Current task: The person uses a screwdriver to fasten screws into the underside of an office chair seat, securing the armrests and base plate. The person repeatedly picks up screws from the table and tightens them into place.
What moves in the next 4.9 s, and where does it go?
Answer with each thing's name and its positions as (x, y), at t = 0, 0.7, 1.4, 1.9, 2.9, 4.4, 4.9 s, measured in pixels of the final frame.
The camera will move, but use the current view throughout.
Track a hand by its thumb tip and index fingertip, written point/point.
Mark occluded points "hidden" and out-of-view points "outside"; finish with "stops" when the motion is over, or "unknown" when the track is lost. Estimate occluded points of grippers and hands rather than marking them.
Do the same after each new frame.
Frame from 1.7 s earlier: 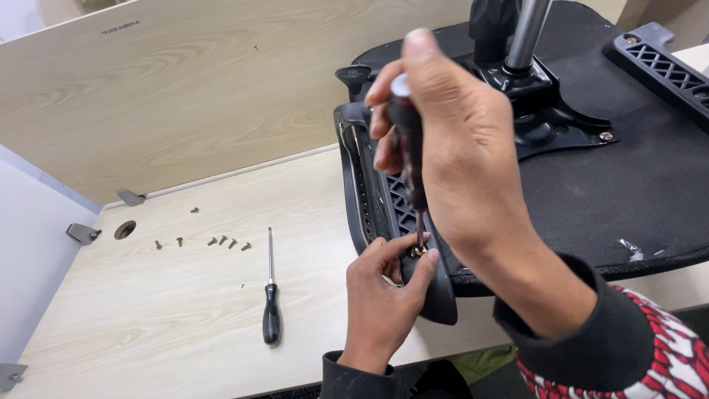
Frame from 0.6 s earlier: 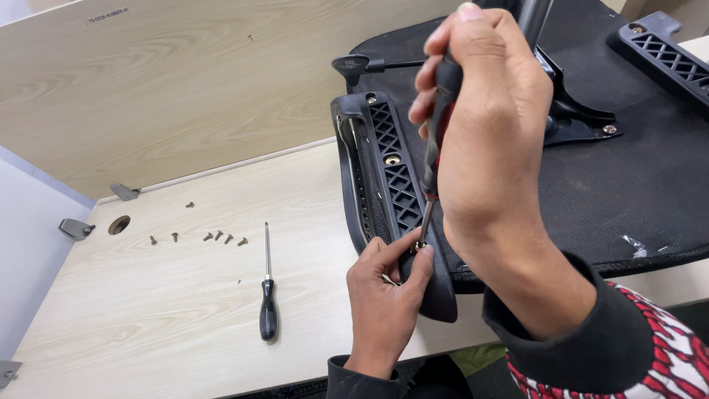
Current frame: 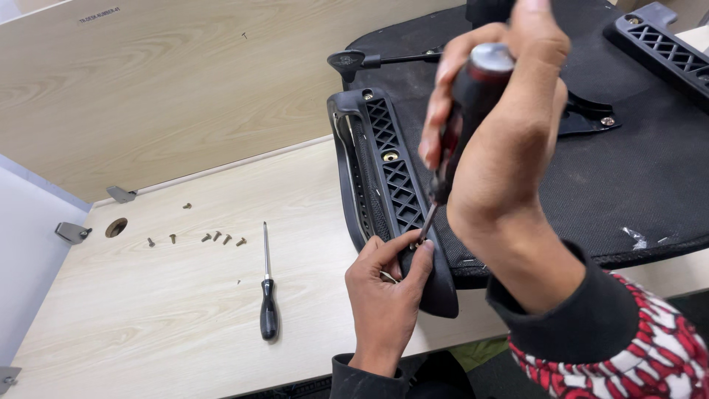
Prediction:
red and black screwdriver: (454, 150) (441, 169) (433, 147) (413, 162) (422, 187) (418, 179) (445, 154)
left hand: (429, 246)/(421, 232) (428, 251)/(424, 246) (428, 248)/(427, 238) (428, 247)/(429, 238) (433, 240)/(424, 247) (430, 239)/(415, 249) (426, 246)/(419, 235)
right hand: outside/(437, 100) (445, 38)/(438, 138) (470, 35)/(432, 87) (394, 56)/(385, 112) (386, 126)/(382, 160) (377, 36)/(400, 123) outside/(460, 53)

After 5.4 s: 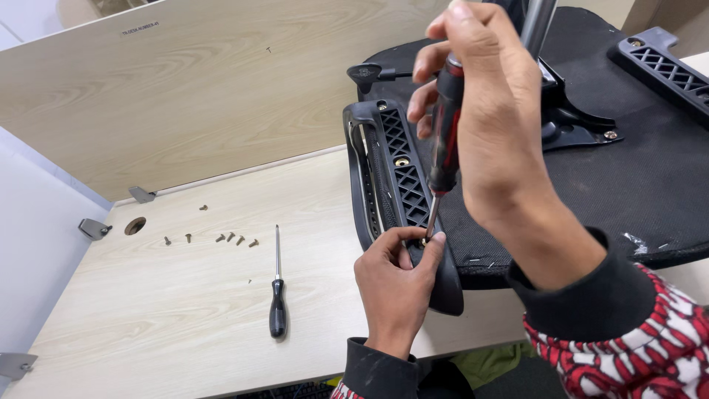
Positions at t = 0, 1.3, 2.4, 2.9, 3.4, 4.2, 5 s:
red and black screwdriver: (444, 150) (443, 167) (458, 153) (477, 138) (327, 239) (275, 296) (269, 211)
long brass screw: (425, 242) (424, 243) (421, 229) (369, 235) (278, 250) (251, 261) (248, 261)
left hand: (439, 240)/(429, 243) (435, 247)/(432, 235) (439, 224)/(421, 227) (365, 227)/(362, 228) (279, 255)/(271, 252) (247, 267)/(244, 270) (245, 258)/(246, 249)
right hand: (482, 26)/(441, 64) (444, 32)/(423, 140) (445, 8)/(454, 102) (576, 25)/(553, 111) (284, 159)/(290, 181) (241, 256)/(246, 264) (268, 141)/(278, 164)

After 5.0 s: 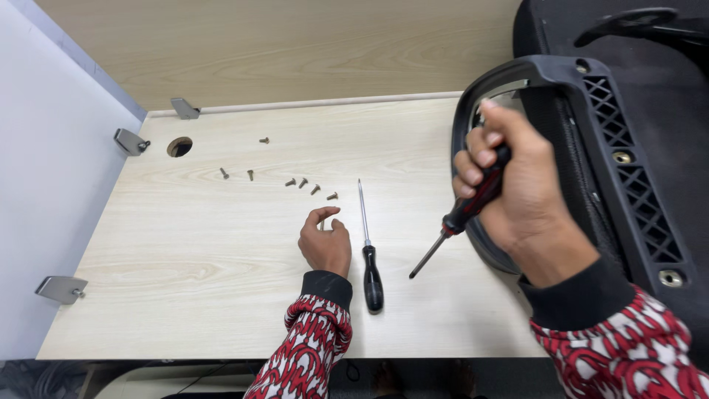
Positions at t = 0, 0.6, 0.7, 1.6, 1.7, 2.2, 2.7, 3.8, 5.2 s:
red and black screwdriver: (468, 207) outside outside outside outside outside outside outside outside
black chair adjustment lever: (637, 19) (637, 19) (637, 19) (637, 19) (637, 19) (637, 19) (637, 19) (637, 19) (619, 16)
left hand: (335, 225)/(336, 215) (590, 102)/(571, 84) (597, 90)/(568, 72) (597, 80)/(563, 48) (596, 80)/(563, 48) (594, 75)/(577, 59) (585, 76)/(580, 60) (581, 73)/(571, 58) (593, 56)/(583, 22)
right hand: (490, 102)/(503, 143) outside outside outside outside outside outside outside outside

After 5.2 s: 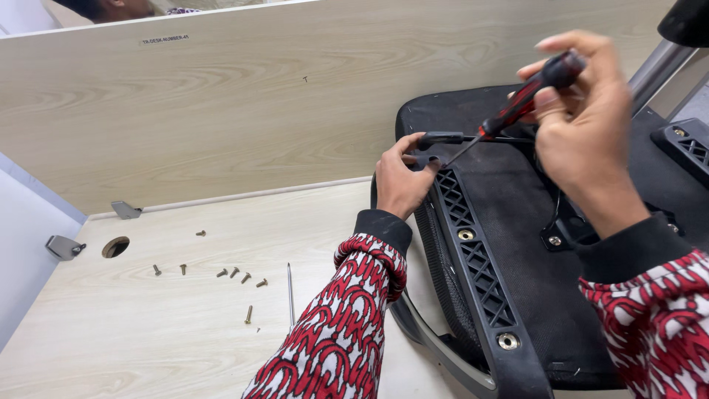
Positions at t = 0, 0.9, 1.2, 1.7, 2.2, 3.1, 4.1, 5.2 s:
red and black screwdriver: (512, 113) (476, 72) (473, 79) (469, 78) (467, 81) (470, 90) (440, 192) (344, 316)
black-handled screwdriver: (291, 316) (291, 316) (291, 316) (291, 316) (291, 316) (291, 316) (285, 308) (265, 286)
left hand: (437, 162)/(427, 137) (457, 168)/(433, 130) (447, 155)/(438, 138) (430, 164)/(435, 137) (440, 160)/(433, 138) (450, 168)/(438, 153) (314, 309)/(294, 296) (288, 255)/(288, 245)
right hand: (544, 95)/(551, 56) (490, 39)/(489, 1) (485, 44)/(476, 9) (466, 42)/(459, 10) outside/(469, 18) (494, 3)/(490, 40) (496, 112)/(476, 171) (351, 281)/(371, 270)

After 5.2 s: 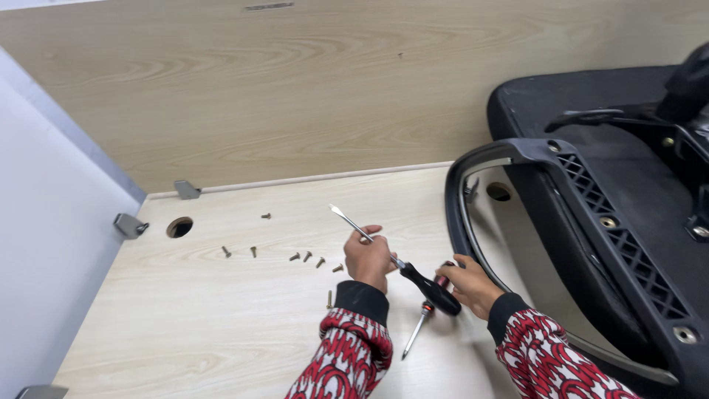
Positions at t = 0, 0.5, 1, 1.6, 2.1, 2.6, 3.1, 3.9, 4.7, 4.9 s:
black-handled screwdriver: (403, 267) (498, 188) outside outside (698, 30) (699, 24) (692, 25) outside outside outside
left hand: (382, 239)/(380, 228) (441, 187)/(428, 176) (619, 145)/(558, 97) (584, 164)/(553, 116) (574, 163)/(556, 117) (567, 162)/(555, 117) (564, 163)/(555, 115) (568, 155)/(558, 115) (547, 157)/(555, 119) (536, 160)/(553, 119)
right hand: (440, 268)/(454, 257) (559, 187)/(568, 174) outside outside outside outside outside outside outside outside

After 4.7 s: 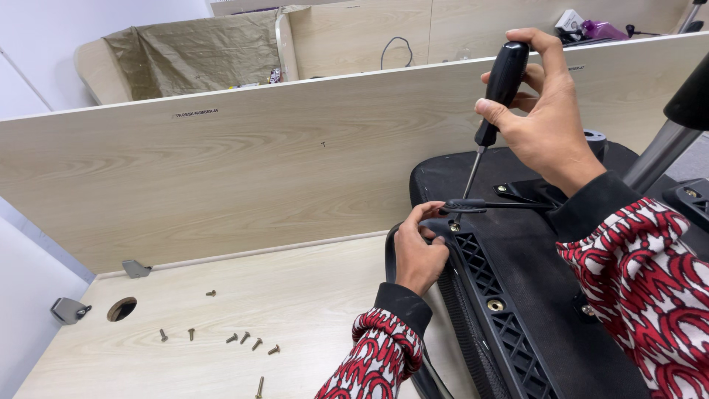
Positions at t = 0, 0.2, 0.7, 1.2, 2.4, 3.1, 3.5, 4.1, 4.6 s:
right hand: (480, 107)/(508, 40) (485, 93)/(519, 37) (488, 77)/(531, 43) (492, 71)/(534, 34) (489, 79)/(530, 51) (483, 75)/(522, 43) (478, 71)/(510, 41) (527, 32)/(490, 86) (532, 29)/(499, 61)

